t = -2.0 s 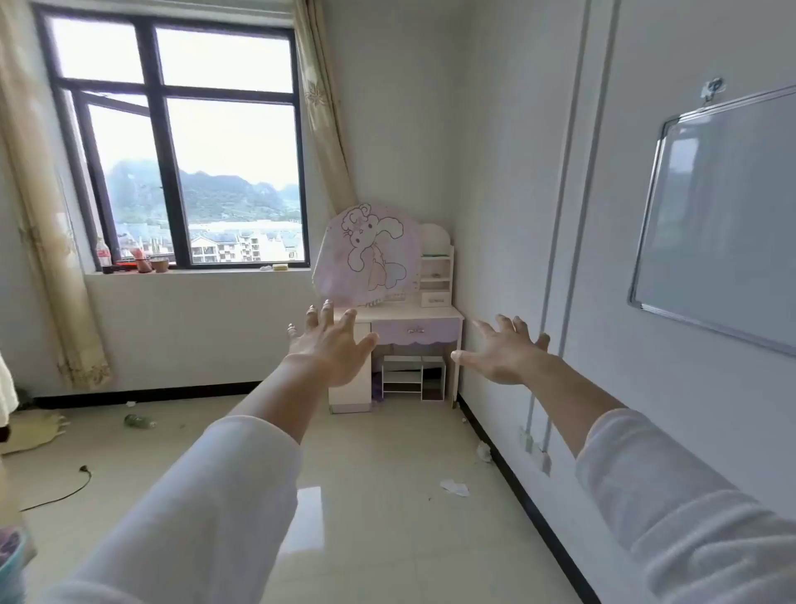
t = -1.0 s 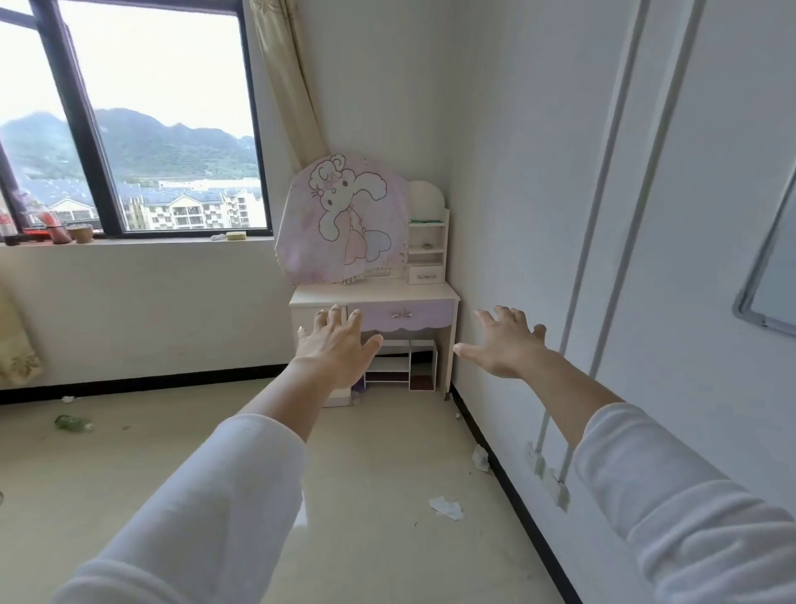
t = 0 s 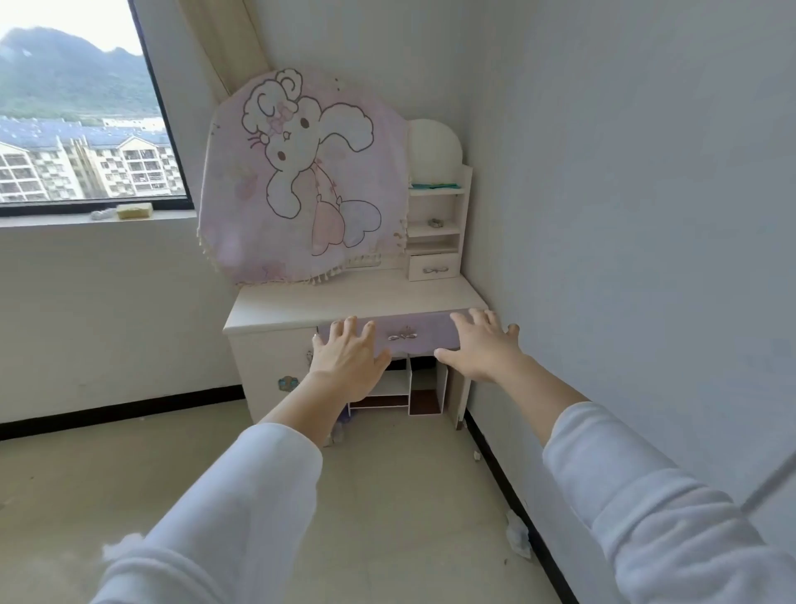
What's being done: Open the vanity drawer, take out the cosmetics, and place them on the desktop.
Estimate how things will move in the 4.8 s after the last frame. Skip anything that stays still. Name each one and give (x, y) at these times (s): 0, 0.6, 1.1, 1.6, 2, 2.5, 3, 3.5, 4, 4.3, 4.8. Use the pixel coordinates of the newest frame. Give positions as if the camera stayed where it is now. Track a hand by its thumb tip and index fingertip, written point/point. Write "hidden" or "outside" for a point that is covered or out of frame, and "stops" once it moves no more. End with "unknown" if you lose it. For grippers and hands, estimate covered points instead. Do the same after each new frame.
navy lipstick: hidden hidden hidden hidden (378, 305) (378, 305) (378, 305) (378, 305) (373, 319) (371, 323) (370, 327)
small round coral pot: hidden hidden hidden hidden (394, 272) (394, 272) (394, 272) (393, 295) (385, 300) (382, 306) (382, 316)
left hand: (388, 347)/(371, 319) (382, 297)/(374, 288) (375, 314)/(373, 305) (373, 334)/(369, 321) (370, 337)/(372, 328) (372, 337)/(375, 335) (376, 359)/(377, 348) (376, 341)/(362, 345) (378, 349)/(372, 352) (374, 350)/(371, 353) (371, 348)/(370, 347)
right hand: (436, 348)/(454, 311) (415, 303)/(423, 288) (397, 320)/(405, 314) (395, 336)/(397, 329) (398, 342)/(400, 334) (415, 344)/(408, 333) (419, 340)/(408, 343) (404, 343)/(407, 345) (390, 342)/(394, 342) (381, 346)/(388, 345) (384, 349)/(385, 349)

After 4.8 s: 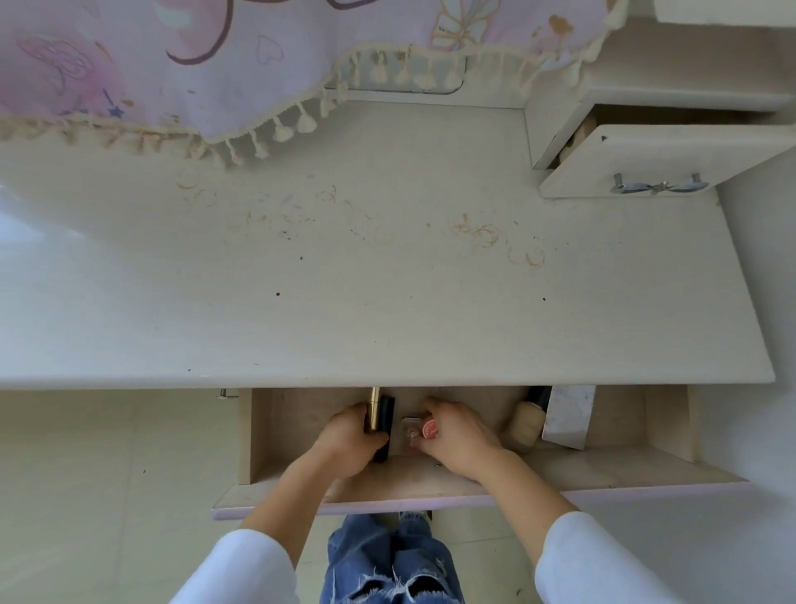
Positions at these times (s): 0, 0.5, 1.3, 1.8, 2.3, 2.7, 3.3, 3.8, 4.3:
gold mascara tube: (374, 410) (345, 414) (353, 272) (329, 283) (330, 294) stops
navy lipstick: (384, 427) (334, 459) (377, 301) stops
clear square eyeshadow palette: (412, 433) (435, 408) (416, 295) stops
small round coral pot: (430, 427) (481, 410) (460, 295) (471, 292) stops
foundation bottle with black cap: (527, 420) (527, 420) (527, 420) (527, 420) (527, 420) (533, 416) (517, 410) (574, 394) (567, 301)
silver rectangular powder compact: (570, 416) (570, 416) (570, 416) (570, 416) (572, 415) (574, 414) (569, 419) (681, 435) (630, 311)
left hand: (384, 432)/(380, 426) (329, 453)/(325, 454) (374, 306)/(351, 314) (346, 309)/(315, 290) (518, 427)/(515, 418) (532, 424)/(506, 418) (521, 427)/(505, 417) (579, 433)/(563, 397) (590, 311)/(573, 301)
right hand: (417, 434)/(422, 419) (433, 411)/(441, 395) (433, 287)/(456, 307) (450, 293)/(489, 273) (554, 385)/(569, 381) (580, 410)/(590, 414) (560, 401)/(564, 403) (688, 435)/(670, 436) (646, 315)/(639, 305)

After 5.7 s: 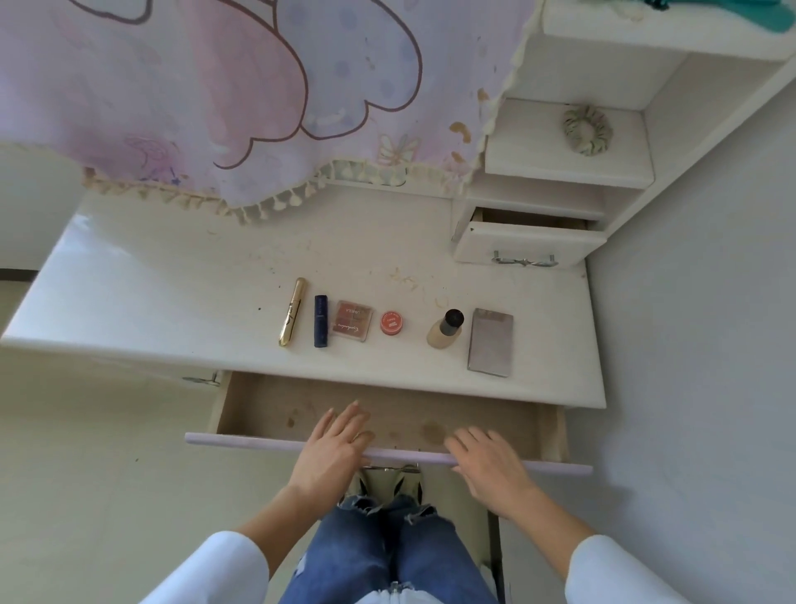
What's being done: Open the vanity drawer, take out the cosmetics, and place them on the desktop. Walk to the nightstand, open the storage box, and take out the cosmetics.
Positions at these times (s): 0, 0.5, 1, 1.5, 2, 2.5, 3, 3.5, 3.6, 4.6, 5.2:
lilac-fronted vanity drawer: (389, 426) (392, 397) (385, 401) (298, 441) hidden hidden hidden hidden hidden hidden hidden
left hand: (353, 493)/(363, 460) (355, 432)/(364, 388) (352, 402)/(349, 370) outside unknown
right hand: (467, 499)/(454, 465) (485, 446)/(460, 401) (411, 395)/(410, 375) outside/(154, 559) outside unknown

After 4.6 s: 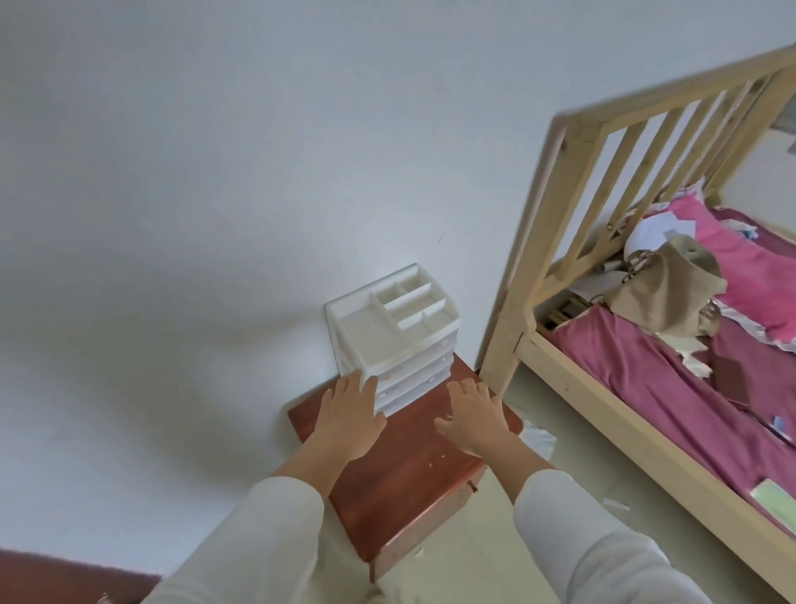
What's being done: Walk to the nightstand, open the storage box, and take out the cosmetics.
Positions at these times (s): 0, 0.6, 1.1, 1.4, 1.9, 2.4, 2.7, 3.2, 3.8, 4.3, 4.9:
translucent plastic organizer drawer: (417, 362) (413, 360) (424, 355) (433, 372) (440, 373) (432, 379) (432, 379) (432, 379) (426, 369) (406, 365) (406, 365)
blue cosmetic pen: hidden hidden hidden (432, 407) (432, 407) (432, 407) (432, 407) (425, 378) (435, 374) (387, 388) outside
pale pink cosmetic tube: hidden hidden hidden hidden (415, 383) (415, 383) (415, 383) (422, 391) (427, 383) (383, 402) outside
dark red lip gloss with silver cap: hidden hidden hidden hidden (442, 349) (442, 349) (442, 349) (444, 341) (465, 335) (438, 339) outside
slim silver cosmetic pen: hidden hidden hidden hidden (450, 346) (450, 346) (450, 346) (449, 338) (474, 335) (449, 338) outside
left hand: (383, 405)/(376, 370) (386, 375)/(389, 345) (390, 369)/(390, 344) (388, 371)/(389, 345) (407, 408)/(414, 369) (424, 399)/(414, 370) (427, 393)/(412, 378) (424, 385)/(416, 380) (436, 375)/(428, 378) (397, 394)/(395, 398) outside
right hand: (438, 414)/(450, 382) (417, 361)/(411, 365) (433, 358)/(426, 369) (441, 384)/(440, 395) (453, 386)/(456, 404) (446, 371)/(434, 360) (448, 378)/(434, 361) (444, 356)/(442, 357) (462, 363)/(475, 370) (434, 364)/(446, 367) outside

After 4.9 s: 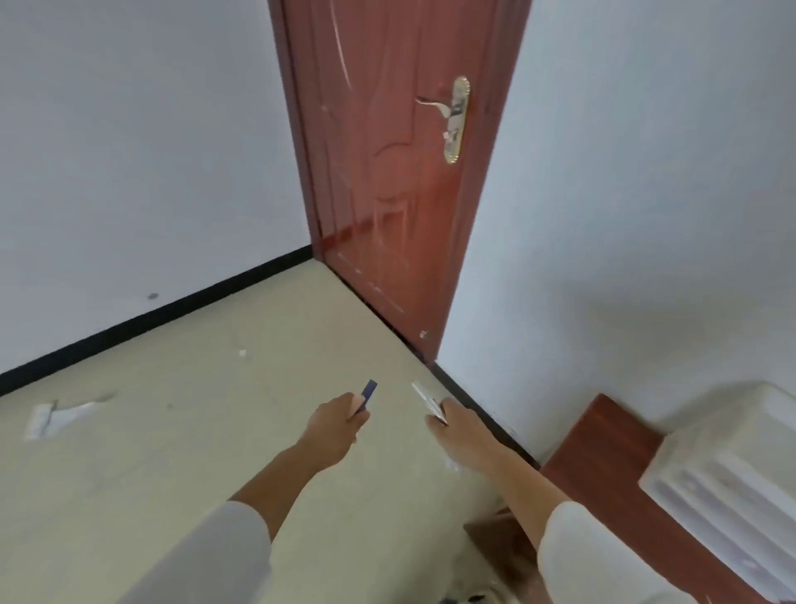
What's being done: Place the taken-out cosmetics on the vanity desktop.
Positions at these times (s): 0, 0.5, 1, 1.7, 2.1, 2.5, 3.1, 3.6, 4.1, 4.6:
blue cosmetic pen: (364, 396) outside outside hidden hidden hidden hidden hidden hidden hidden
pale pink cosmetic tube: (356, 405) outside outside hidden hidden hidden hidden hidden hidden hidden
dark red lip gloss with silver cap: (430, 403) outside outside hidden hidden hidden hidden hidden hidden hidden
slim silver cosmetic pen: (439, 412) outside outside hidden hidden hidden hidden hidden hidden hidden
left hand: (361, 410)/(357, 422) outside outside unknown
right hand: (428, 415)/(437, 425) outside outside unknown

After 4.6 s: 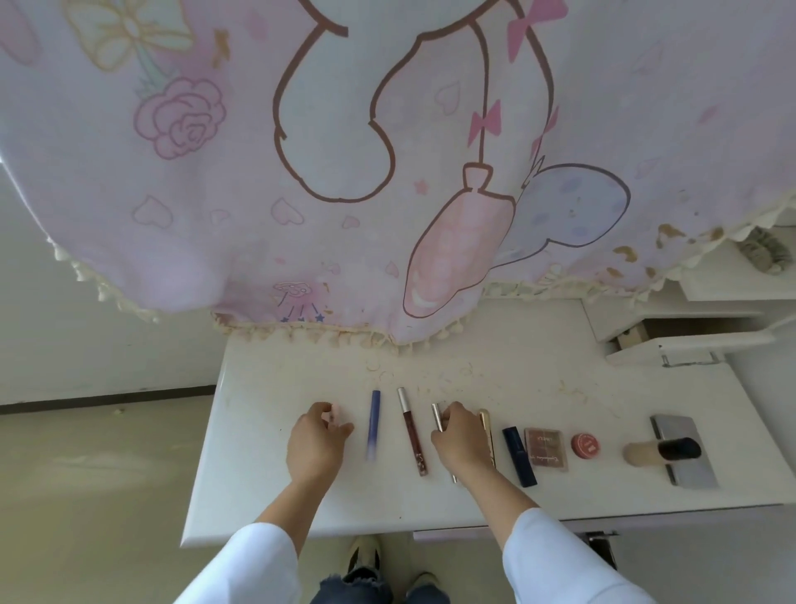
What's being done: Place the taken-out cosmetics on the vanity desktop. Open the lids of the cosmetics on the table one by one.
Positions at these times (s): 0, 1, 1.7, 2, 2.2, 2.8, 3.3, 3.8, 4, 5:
silver rectangular powder compact: (685, 453) (685, 453) (683, 445) (702, 452) (726, 459) (783, 453) outside outside outside (739, 442)
slim silver cosmetic pen: (443, 440) (462, 439) stops
left hand: (347, 421)/(334, 412) (626, 496)/(617, 481) (673, 523)/(656, 472) (694, 528)/(655, 475) (713, 507)/(688, 486) (780, 452)/(767, 446) outside outside outside/(793, 424) (707, 437)/(685, 428)
right hand: (442, 428)/(443, 422) (656, 496)/(659, 494) (668, 461)/(699, 448) (710, 454)/(706, 459) (741, 459)/(732, 466) (794, 458)/(784, 467) outside outside/(794, 450) outside/(794, 454) (765, 444)/(763, 451)

